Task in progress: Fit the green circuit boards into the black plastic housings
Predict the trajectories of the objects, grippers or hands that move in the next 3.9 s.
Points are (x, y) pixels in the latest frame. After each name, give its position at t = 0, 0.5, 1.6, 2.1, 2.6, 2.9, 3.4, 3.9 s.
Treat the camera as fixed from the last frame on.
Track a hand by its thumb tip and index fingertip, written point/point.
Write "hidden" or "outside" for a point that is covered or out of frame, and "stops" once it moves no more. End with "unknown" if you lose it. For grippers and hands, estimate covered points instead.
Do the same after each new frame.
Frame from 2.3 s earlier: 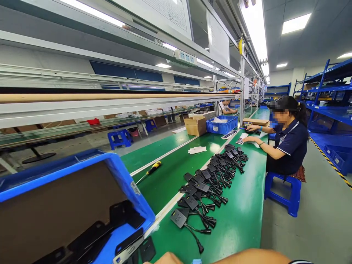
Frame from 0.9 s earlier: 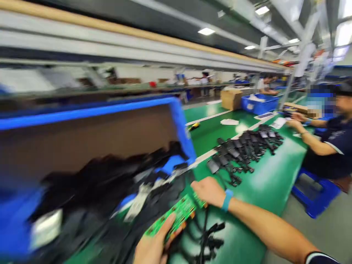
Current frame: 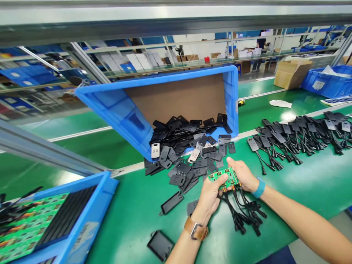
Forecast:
green circuit board with cable: (213, 177) (218, 180) (226, 189) (224, 180) (222, 171) stops
green circuit board with cable: (234, 177) hidden (229, 195) hidden hidden hidden hidden hidden
green circuit board with cable: (221, 177) (223, 178) (226, 194) (227, 191) stops
green circuit board with cable: (228, 177) hidden (228, 195) hidden hidden hidden hidden hidden
left hand: (228, 174)/(227, 172) (229, 175)/(226, 180) (217, 173)/(222, 186) (229, 179)/(235, 177) (221, 173)/(225, 165) (222, 173)/(221, 164) stops
right hand: (230, 157)/(236, 170) (225, 163)/(234, 175) (218, 173)/(227, 185) (225, 164)/(232, 175) (228, 162)/(224, 165) (221, 170)/(217, 168) (222, 170)/(220, 172) (225, 168)/(227, 173)

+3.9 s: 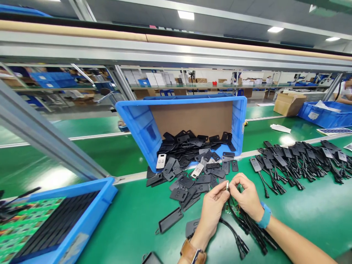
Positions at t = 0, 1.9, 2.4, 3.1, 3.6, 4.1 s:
green circuit board with cable: (228, 187) hidden hidden (216, 206) stops

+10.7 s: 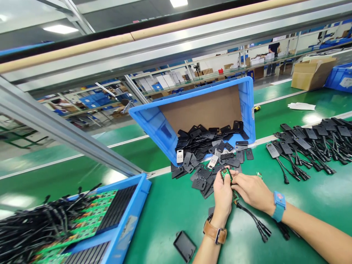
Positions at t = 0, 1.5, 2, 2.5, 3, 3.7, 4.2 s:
flat black plastic housing cover: hidden hidden hidden hidden (238, 163) (233, 178) (232, 177)
left hand: (230, 173)/(230, 170) (227, 175)/(225, 170) (222, 172)/(221, 169) (224, 171)/(224, 167) (214, 170)/(222, 164) (225, 176)/(227, 167) (231, 176)/(230, 167)
right hand: (234, 187)/(233, 188) (233, 185)/(238, 189) (235, 176)/(236, 177) (236, 170)/(235, 169) (240, 166)/(239, 165) (234, 175)/(240, 184) (235, 177)/(236, 182)

